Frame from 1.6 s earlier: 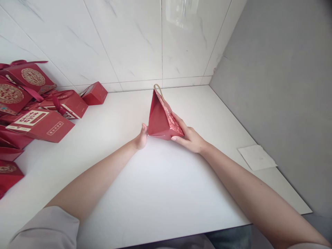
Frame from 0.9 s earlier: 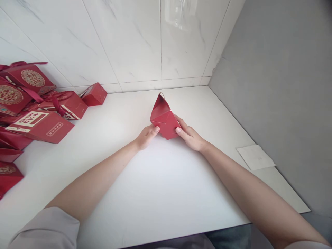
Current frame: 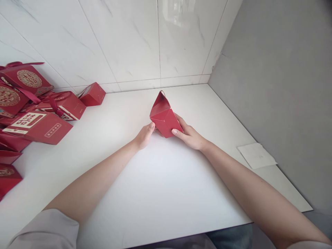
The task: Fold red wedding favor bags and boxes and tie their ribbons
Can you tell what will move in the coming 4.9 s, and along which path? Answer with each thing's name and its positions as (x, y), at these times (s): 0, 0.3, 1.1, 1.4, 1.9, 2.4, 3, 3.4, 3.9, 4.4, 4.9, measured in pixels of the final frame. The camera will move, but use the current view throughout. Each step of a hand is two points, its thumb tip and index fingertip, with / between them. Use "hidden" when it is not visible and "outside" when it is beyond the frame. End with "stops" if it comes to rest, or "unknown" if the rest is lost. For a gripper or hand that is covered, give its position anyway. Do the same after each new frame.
red favor bag with gold loop handle: (164, 118) (166, 116) (166, 116) (175, 115) (166, 107) (163, 115) stops
left hand: (151, 122)/(168, 126) (156, 123)/(167, 119) (155, 123)/(167, 118) (154, 127)/(164, 113) (144, 118)/(154, 109) (157, 120)/(154, 115) (160, 121)/(159, 114) stops
right hand: (171, 129)/(171, 112) (172, 129)/(171, 111) (172, 129)/(171, 112) (177, 124)/(166, 121) (172, 130)/(176, 105) (170, 133)/(176, 104) (169, 135)/(167, 115) stops

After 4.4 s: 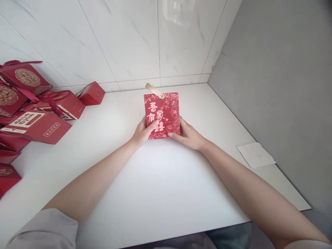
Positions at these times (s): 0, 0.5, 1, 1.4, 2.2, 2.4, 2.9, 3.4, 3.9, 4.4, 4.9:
left hand: (159, 120)/(158, 113) (159, 120)/(158, 113) (159, 120)/(158, 113) (159, 120)/(158, 113) (159, 120)/(158, 113) (159, 120)/(158, 114) (158, 120)/(158, 114) (158, 120)/(157, 115) (158, 119)/(157, 114) (144, 110)/(153, 111) (144, 110)/(154, 109)

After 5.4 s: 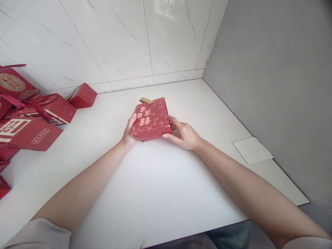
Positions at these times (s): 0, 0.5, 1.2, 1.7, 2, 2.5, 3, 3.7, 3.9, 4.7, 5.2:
left hand: (136, 111)/(148, 112) (136, 110)/(147, 111) (136, 110)/(147, 110) (136, 110)/(147, 111) (137, 111)/(147, 111) (136, 110)/(146, 110) (137, 110)/(147, 110) (137, 110)/(146, 111) (136, 110)/(146, 111) (145, 128)/(142, 104) (156, 137)/(146, 105)
right hand: (162, 136)/(160, 116) (162, 136)/(161, 117) (162, 136)/(161, 118) (162, 136)/(161, 118) (162, 136)/(161, 118) (162, 136)/(161, 118) (162, 136)/(161, 118) (162, 136)/(161, 118) (162, 136)/(161, 118) (161, 139)/(154, 121) (160, 141)/(158, 113)

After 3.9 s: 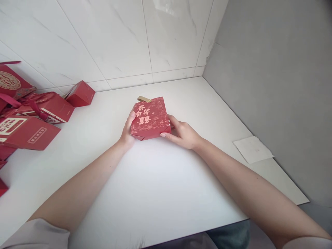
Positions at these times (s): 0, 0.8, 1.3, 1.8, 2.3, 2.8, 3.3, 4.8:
red favor bag with gold loop handle: (150, 118) (151, 116) (155, 118) (156, 118) (155, 115) (155, 115) (142, 111) (151, 116)
left hand: (135, 109)/(145, 109) (143, 127)/(141, 103) (155, 136)/(145, 103) (160, 139)/(146, 102) (159, 137)/(144, 101) (159, 136)/(145, 100) (126, 115)/(147, 108) (142, 117)/(155, 114)
right hand: (161, 135)/(160, 116) (160, 138)/(153, 119) (159, 140)/(157, 112) (160, 136)/(156, 112) (161, 135)/(154, 115) (160, 135)/(154, 114) (161, 136)/(157, 111) (161, 136)/(156, 117)

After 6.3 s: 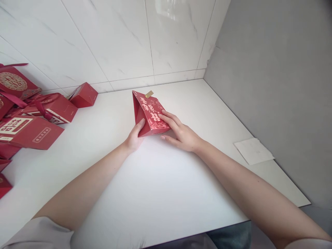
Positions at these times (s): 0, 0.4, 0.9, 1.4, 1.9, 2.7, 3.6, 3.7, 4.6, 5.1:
red favor bag with gold loop handle: (150, 116) (150, 115) (149, 114) (152, 117) (154, 116) (161, 123) stops
left hand: (144, 117)/(156, 115) (144, 117)/(154, 113) (143, 116)/(154, 112) (144, 114)/(156, 111) (145, 123)/(154, 112) (154, 133)/(161, 112) (153, 132)/(161, 112) stops
right hand: (161, 138)/(157, 115) (162, 137)/(157, 114) (163, 137)/(158, 114) (163, 135)/(159, 113) (165, 141)/(160, 111) (167, 139)/(163, 108) stops

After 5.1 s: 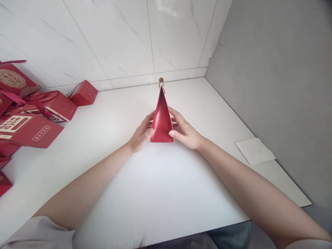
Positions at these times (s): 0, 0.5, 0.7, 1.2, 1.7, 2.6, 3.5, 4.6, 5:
red favor bag with gold loop handle: (162, 120) (162, 120) (162, 119) (162, 120) (162, 120) (162, 117) (154, 122) stops
left hand: (153, 129)/(161, 110) (153, 128)/(162, 111) (153, 128)/(162, 111) (153, 128)/(161, 111) (153, 129)/(161, 111) (151, 120)/(143, 106) (136, 111)/(144, 104) stops
right hand: (168, 134)/(163, 106) (168, 134)/(163, 106) (168, 134)/(163, 107) (168, 133)/(163, 107) (168, 134)/(163, 107) (178, 113)/(174, 101) (168, 127)/(167, 107) stops

